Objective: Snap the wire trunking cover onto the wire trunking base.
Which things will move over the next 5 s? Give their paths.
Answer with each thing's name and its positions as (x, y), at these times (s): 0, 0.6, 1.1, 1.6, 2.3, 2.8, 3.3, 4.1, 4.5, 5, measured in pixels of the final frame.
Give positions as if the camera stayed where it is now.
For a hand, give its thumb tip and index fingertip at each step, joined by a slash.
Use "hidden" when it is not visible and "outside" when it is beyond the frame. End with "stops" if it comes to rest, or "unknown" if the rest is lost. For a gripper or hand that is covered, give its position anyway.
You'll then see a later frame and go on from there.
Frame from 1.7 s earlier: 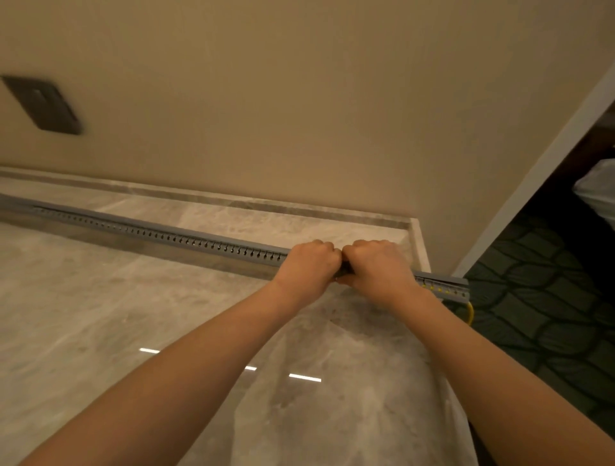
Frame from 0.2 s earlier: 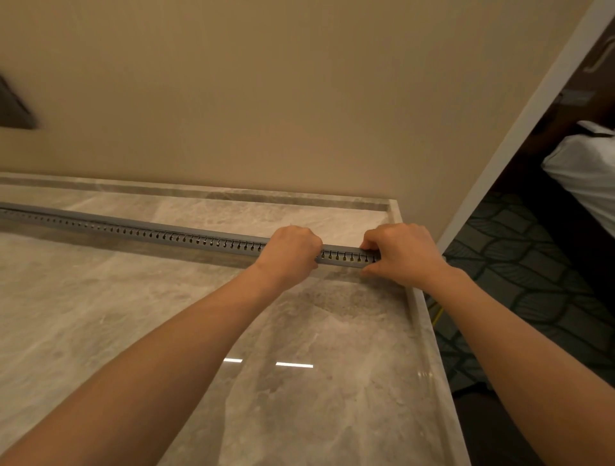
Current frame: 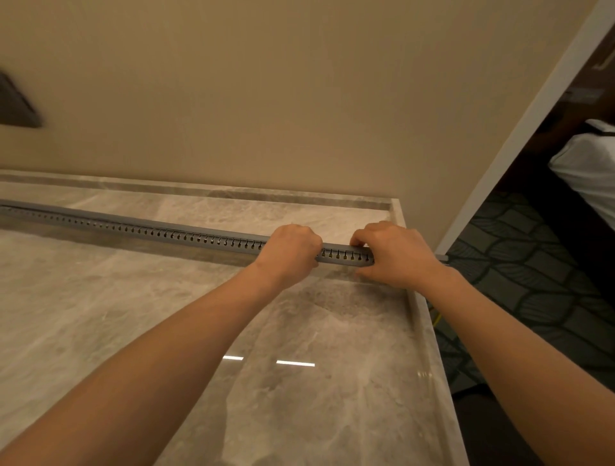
gray slotted wire trunking with cover: (207, 238) (206, 240) (209, 239) (212, 240) (214, 239) (215, 240) (218, 238) (232, 240) (245, 241) (251, 240)
left hand: (320, 252)/(313, 245) (323, 262)/(315, 244) (334, 258)/(330, 253) (335, 260)/(327, 254) (333, 259)/(325, 255) (333, 259)/(326, 254) (343, 262)/(344, 266) (355, 258)/(354, 247) stops
right hand: (353, 263)/(352, 246) (328, 263)/(330, 245) (332, 258)/(330, 245) (346, 245)/(377, 262) (350, 267)/(354, 261) (364, 261)/(362, 255) (363, 262)/(363, 255) (380, 268)/(370, 250) (420, 281)/(422, 257) (420, 281)/(428, 264)

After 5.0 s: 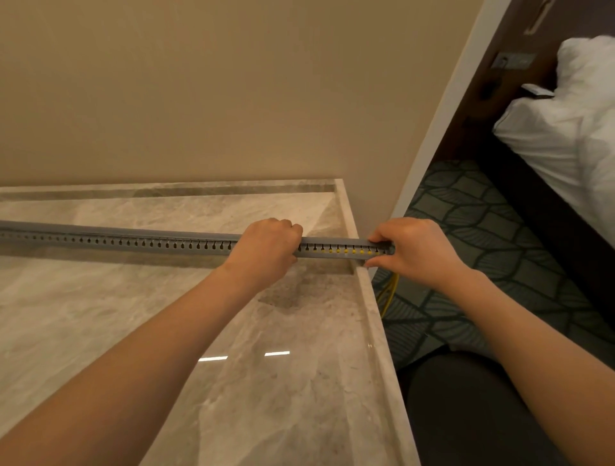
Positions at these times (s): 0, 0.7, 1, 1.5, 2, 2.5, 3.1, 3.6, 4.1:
gray slotted wire trunking with cover: (178, 242) (186, 244) (186, 244) (184, 247) (187, 243) (197, 242) (198, 241) (194, 239) (187, 240)
left hand: (300, 246)/(295, 233) (347, 243)/(349, 234) (350, 242)/(349, 237) (356, 244)/(351, 236) (349, 244)/(342, 241) (340, 219)/(327, 240) (340, 219)/(332, 231) (345, 218)/(332, 236) (313, 249)/(307, 235)
right hand: (364, 262)/(371, 243) (362, 261)/(370, 242) (365, 260)/(374, 244) (361, 225)/(367, 237) (350, 204)/(358, 230) (354, 204)/(361, 231) (351, 208)/(362, 232) (352, 208)/(362, 234) (348, 206)/(363, 241)

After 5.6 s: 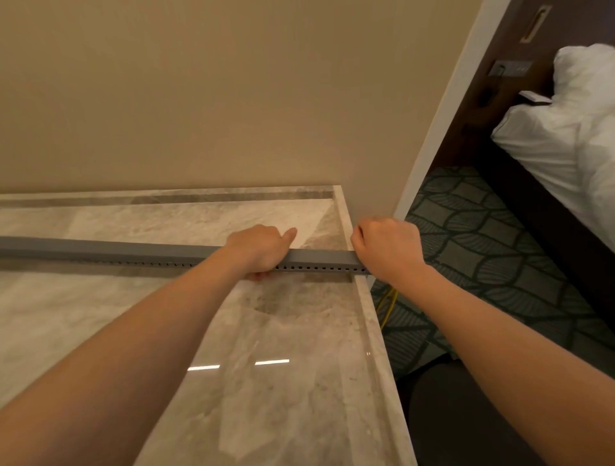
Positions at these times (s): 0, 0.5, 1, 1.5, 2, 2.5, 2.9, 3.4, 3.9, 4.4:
gray slotted wire trunking with cover: (178, 256) (161, 257) (145, 246) (152, 215) (158, 193) (105, 196) (175, 194) (175, 194) (175, 194) outside
left hand: (295, 227)/(272, 262) (261, 237)/(256, 253) (254, 254)/(243, 249) (170, 226)/(196, 204) (181, 210)/(187, 188) (153, 206)/(146, 176) outside outside outside outside
right hand: (361, 228)/(370, 245) (272, 232)/(281, 249) (261, 259)/(267, 239) (260, 219)/(258, 205) (262, 198)/(259, 182) (215, 204)/(222, 174) outside/(15, 218) outside outside outside

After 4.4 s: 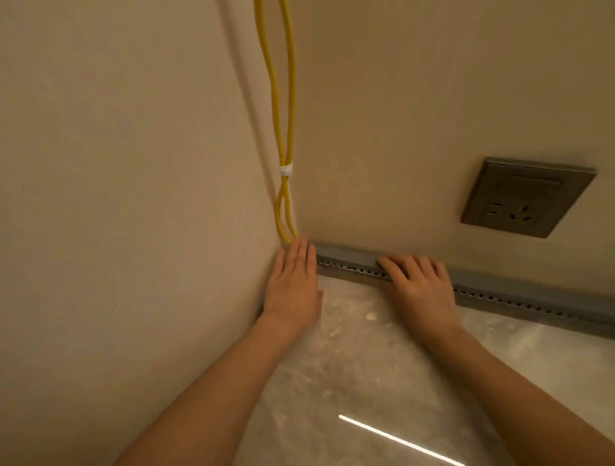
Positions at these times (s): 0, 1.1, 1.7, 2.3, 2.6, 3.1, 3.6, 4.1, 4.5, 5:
gray slotted wire trunking with cover: (480, 291) (483, 277) (505, 280) (510, 278) (520, 280) (518, 278) (555, 287) (567, 289) (563, 289) (578, 291)
left hand: (323, 282)/(310, 236) (324, 266)/(311, 222) (372, 250)/(387, 271) (368, 247)/(379, 260) (370, 248)/(376, 259) (371, 248)/(383, 261) (390, 249)/(390, 269) (439, 255)/(460, 276) (438, 253)/(441, 270) (440, 253)/(434, 267)
right hand: (398, 276)/(389, 257) (386, 267)/(390, 248) (393, 278)/(388, 253) (455, 258)/(440, 257) (484, 268)/(462, 286) (466, 262)/(453, 275) (463, 263)/(458, 274) (459, 264)/(465, 275) (483, 270)/(482, 286) (584, 286)/(585, 296)

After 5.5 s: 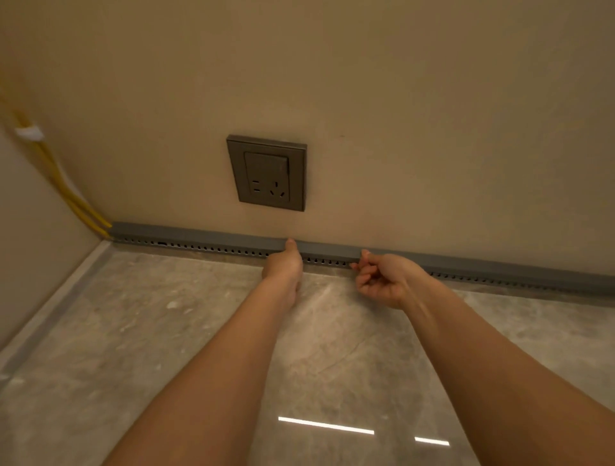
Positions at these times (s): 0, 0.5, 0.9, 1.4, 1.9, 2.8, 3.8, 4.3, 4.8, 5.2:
gray slotted wire trunking with cover: (360, 258) (375, 260) (382, 260) (384, 262) (394, 263) (413, 265) (419, 265) (426, 266) (427, 266) (438, 268)
left hand: (288, 237)/(296, 264) (343, 250)/(364, 269) (346, 261)/(359, 258) (344, 250)/(354, 261) (363, 248)/(379, 268) (391, 270)/(405, 261) (389, 254)/(408, 267) (450, 259)/(465, 277) (460, 264)/(454, 277) (462, 266)/(453, 271)
right hand: (358, 257)/(351, 262) (357, 253)/(359, 261) (402, 258)/(397, 275) (427, 265)/(428, 269) (428, 270)/(430, 263) (452, 267)/(451, 275) (504, 271)/(507, 276) (504, 270)/(508, 276) (508, 269)/(504, 283) (595, 278)/(588, 294)

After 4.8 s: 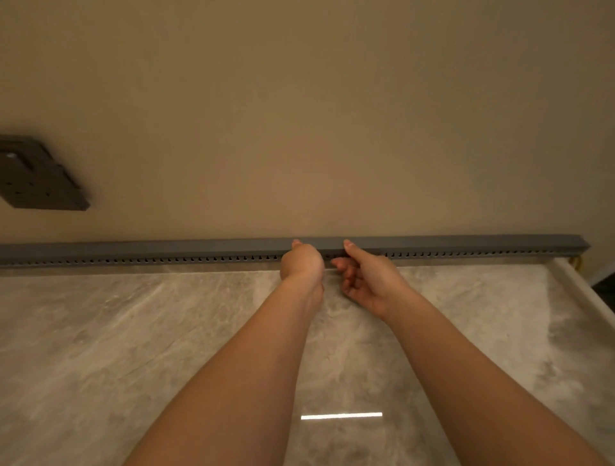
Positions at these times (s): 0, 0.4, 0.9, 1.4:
gray slotted wire trunking with cover: (264, 250) (274, 250) stops
right hand: (340, 242)/(334, 257) (420, 240)/(411, 256) (429, 241)/(425, 253) (434, 239)/(425, 253)

